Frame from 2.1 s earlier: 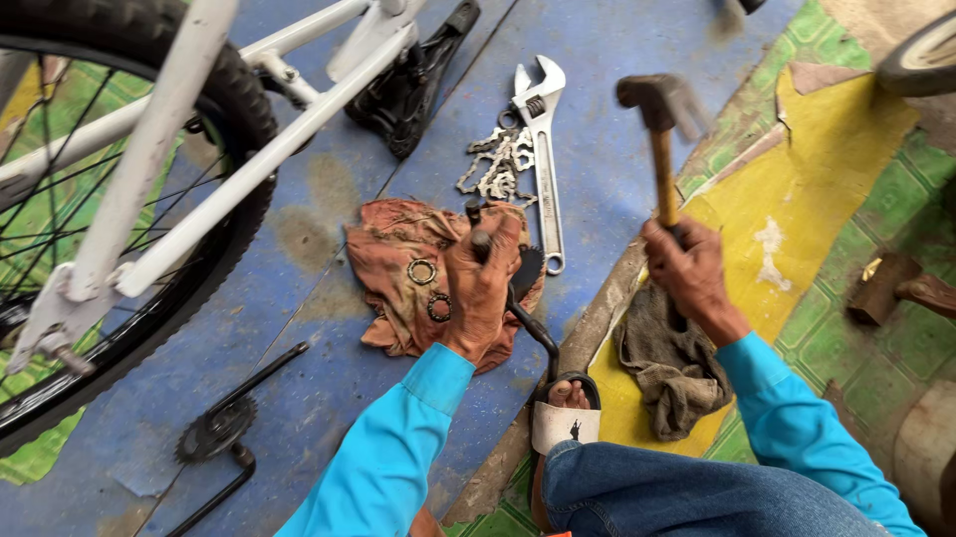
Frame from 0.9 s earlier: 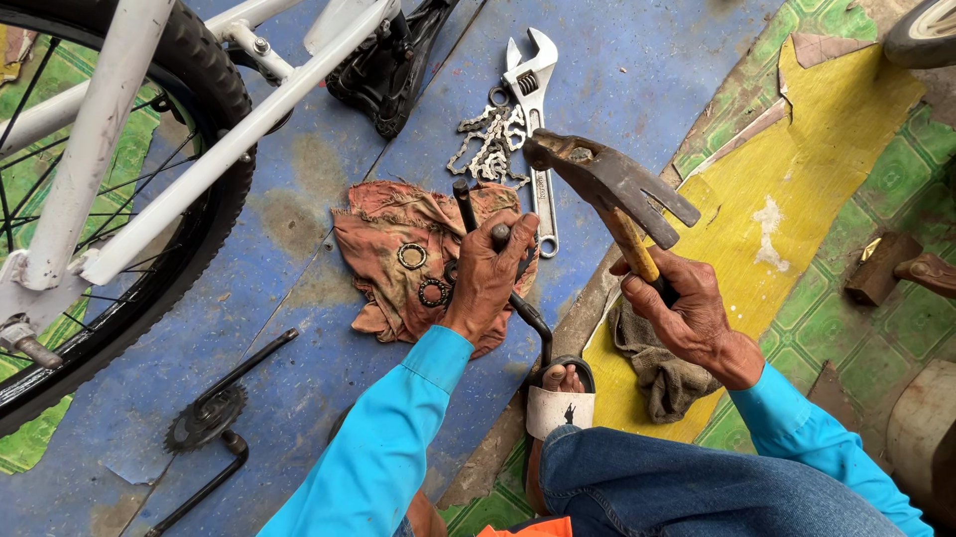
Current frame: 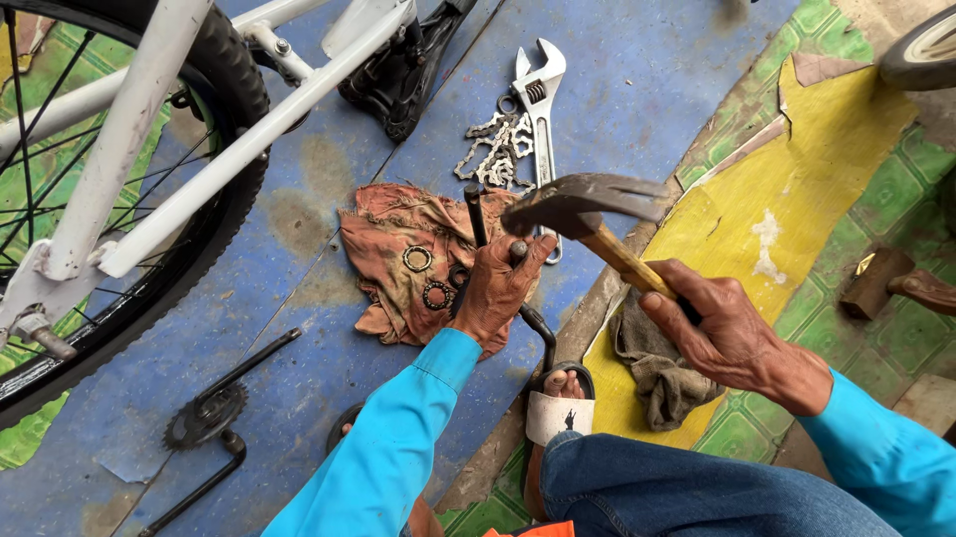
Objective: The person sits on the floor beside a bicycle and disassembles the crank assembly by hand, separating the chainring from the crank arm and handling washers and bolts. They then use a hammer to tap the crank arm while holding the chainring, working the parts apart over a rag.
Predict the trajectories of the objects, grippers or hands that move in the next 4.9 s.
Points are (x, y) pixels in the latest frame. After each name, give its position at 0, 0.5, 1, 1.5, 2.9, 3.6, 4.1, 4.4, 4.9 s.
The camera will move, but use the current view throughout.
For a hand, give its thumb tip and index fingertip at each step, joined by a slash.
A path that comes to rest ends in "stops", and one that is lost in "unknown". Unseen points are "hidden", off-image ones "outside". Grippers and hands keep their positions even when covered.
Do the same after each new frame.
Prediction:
claw hammer with wooden handle: (612, 248) (603, 262) (612, 264) (827, 225) (711, 178) (722, 168) (678, 191) (639, 211) (723, 174)
steel punch rod: (515, 254) (508, 253) (516, 251) (522, 248) (528, 225) (530, 224) (527, 222) (552, 222) (565, 222)
left hand: (553, 241)/(528, 268) (538, 241)/(541, 251) (550, 242)/(538, 259) (561, 236)/(530, 262) (563, 219)/(539, 249) (563, 218)/(536, 248) (566, 213)/(536, 247) (590, 214)/(554, 241) (599, 223)/(564, 243)
right hand: (654, 301)/(644, 275) (638, 305)/(627, 267) (646, 305)/(636, 268) (805, 277)/(795, 245) (715, 239)/(714, 212) (743, 219)/(709, 207) (704, 249)/(689, 221) (671, 264)/(656, 232) (734, 225)/(721, 196)

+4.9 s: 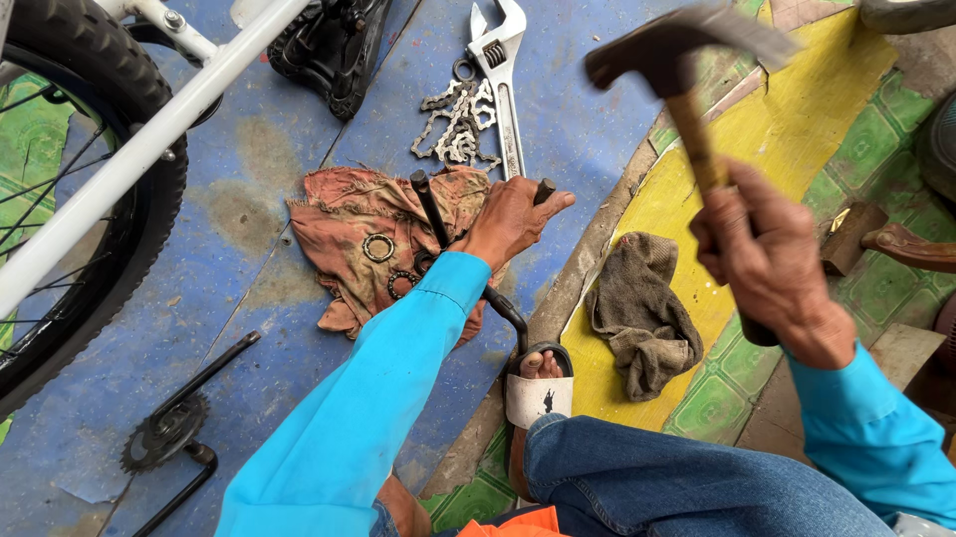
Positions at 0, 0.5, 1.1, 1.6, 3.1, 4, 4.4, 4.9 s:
claw hammer with wooden handle: (696, 142) (710, 155) (686, 174) (660, 186) (422, 306) (334, 365) (408, 330) (407, 322)
black crank with chainring: (471, 279) (468, 280) (466, 279) (468, 278) (484, 240) stops
steel punch rod: (535, 197) (535, 197) (531, 196) (462, 202) (430, 272) stops
left hand: (570, 196)/(535, 219) (567, 200)/(529, 220) (562, 200)/(524, 218) (499, 177)/(490, 223) (414, 250)/(445, 238) (411, 239)/(455, 239) (433, 234)/(444, 230) (450, 238)/(458, 227)
right hand: (708, 197)/(695, 165) (716, 195)/(691, 188) (687, 217)/(667, 216) (678, 235)/(651, 223) (471, 325)/(438, 280) (434, 382)/(369, 314) (479, 352)/(436, 293) (481, 344)/(445, 287)

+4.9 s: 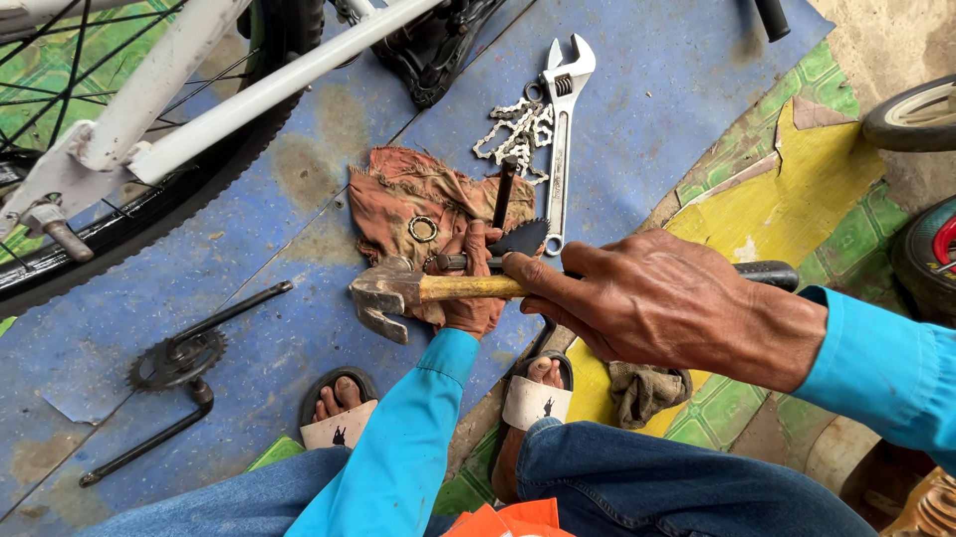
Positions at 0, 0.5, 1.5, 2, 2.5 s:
claw hammer with wooden handle: (471, 286) (426, 304) (537, 266) stops
left hand: (492, 235)/(496, 228) (496, 240)/(493, 228) (498, 220)/(516, 229) (511, 249)/(515, 224) (536, 255)/(526, 230)
right hand: (538, 318)/(511, 263) (543, 328)/(514, 272) (600, 306)/(584, 264) (604, 309)/(588, 262) (604, 314)/(586, 268)

